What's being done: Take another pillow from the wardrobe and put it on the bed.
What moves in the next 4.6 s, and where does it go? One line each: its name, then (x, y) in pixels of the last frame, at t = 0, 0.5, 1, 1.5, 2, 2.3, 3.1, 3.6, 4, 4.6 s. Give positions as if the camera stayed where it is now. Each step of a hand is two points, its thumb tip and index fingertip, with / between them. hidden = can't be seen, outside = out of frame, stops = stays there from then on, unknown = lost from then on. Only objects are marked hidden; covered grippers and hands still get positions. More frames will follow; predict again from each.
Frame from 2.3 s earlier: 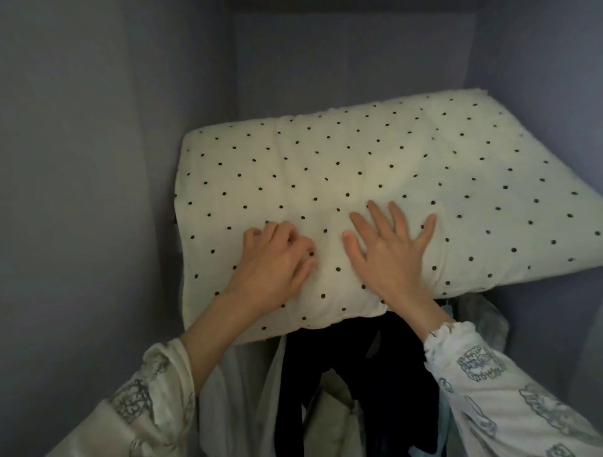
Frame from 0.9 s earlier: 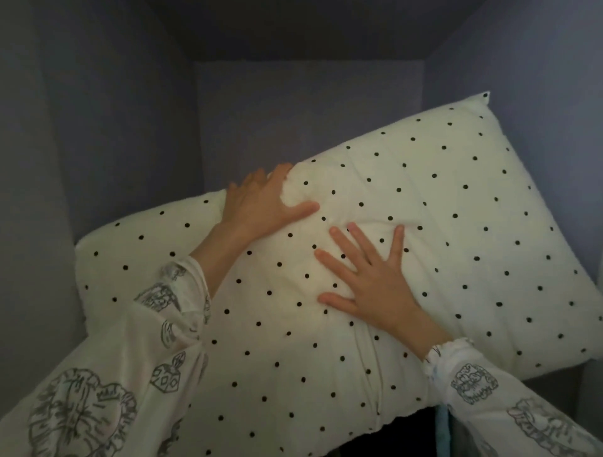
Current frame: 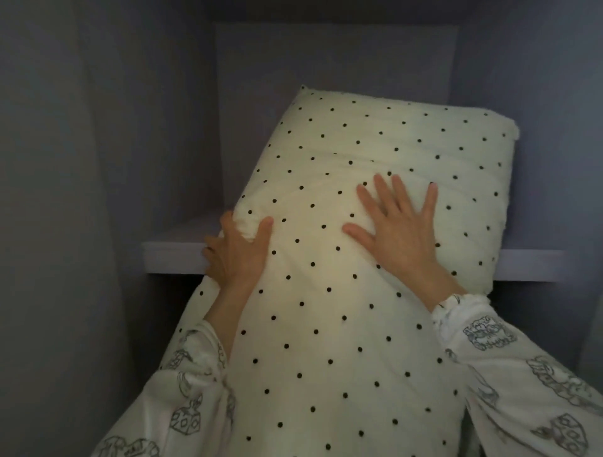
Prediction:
cream polka-dot pillow: (344, 273) (354, 271) (348, 260) (355, 274) (409, 406) outside hidden hidden hidden hidden
left hand: (269, 217)/(230, 215) (270, 219)/(228, 217) (269, 222)/(231, 217) (278, 243)/(252, 226) (296, 387)/(225, 351) outside unknown
right hand: (345, 224)/(362, 184) (420, 269)/(453, 234) (417, 269)/(492, 263) (428, 294)/(461, 277) (518, 400)/(522, 345) outside/(576, 426) unknown

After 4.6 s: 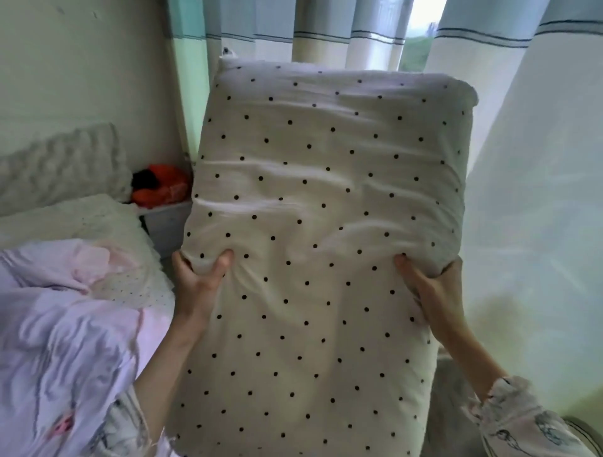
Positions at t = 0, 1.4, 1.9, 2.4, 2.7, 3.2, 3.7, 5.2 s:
cream polka-dot pillow: (316, 259) (156, 172) (125, 148) (105, 138) (85, 139) (47, 153) (39, 177) (22, 202)
left hand: (231, 254)/(202, 241) (114, 165)/(94, 170) (85, 141)/(66, 142) (73, 129)/(58, 133) (54, 131)/(39, 138) (18, 153)/(7, 162) (24, 179)/(18, 189) (57, 207)/(61, 223)
right hand: (396, 258)/(434, 241) (188, 144)/(198, 137) (155, 126)/(164, 123) (127, 115)/(133, 113) (104, 116)/(109, 113) (56, 127)/(61, 124) (36, 157)/(38, 155) (37, 186)/(41, 189)

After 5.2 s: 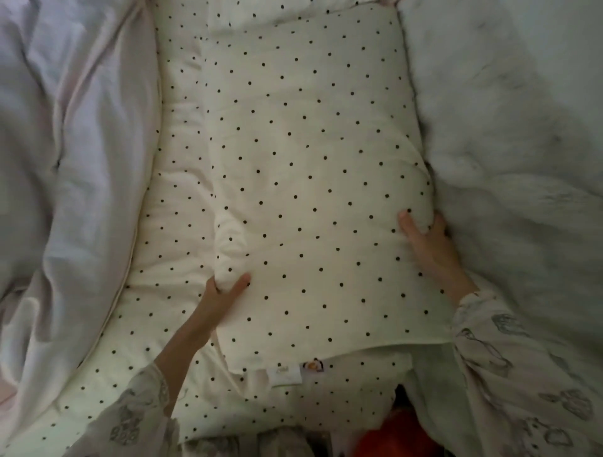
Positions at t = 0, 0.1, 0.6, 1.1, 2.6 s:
cream polka-dot pillow: (318, 184) (316, 182) (309, 195) (311, 191) (313, 211)
left hand: (250, 273)/(234, 270) (250, 275)/(226, 268) (241, 338)/(210, 316) (239, 332)/(201, 312) (263, 340)/(232, 294)
right hand: (400, 210)/(431, 209) (403, 211)/(435, 210) (410, 317)/(425, 307) (423, 351)/(419, 332) (373, 318)/(392, 279)

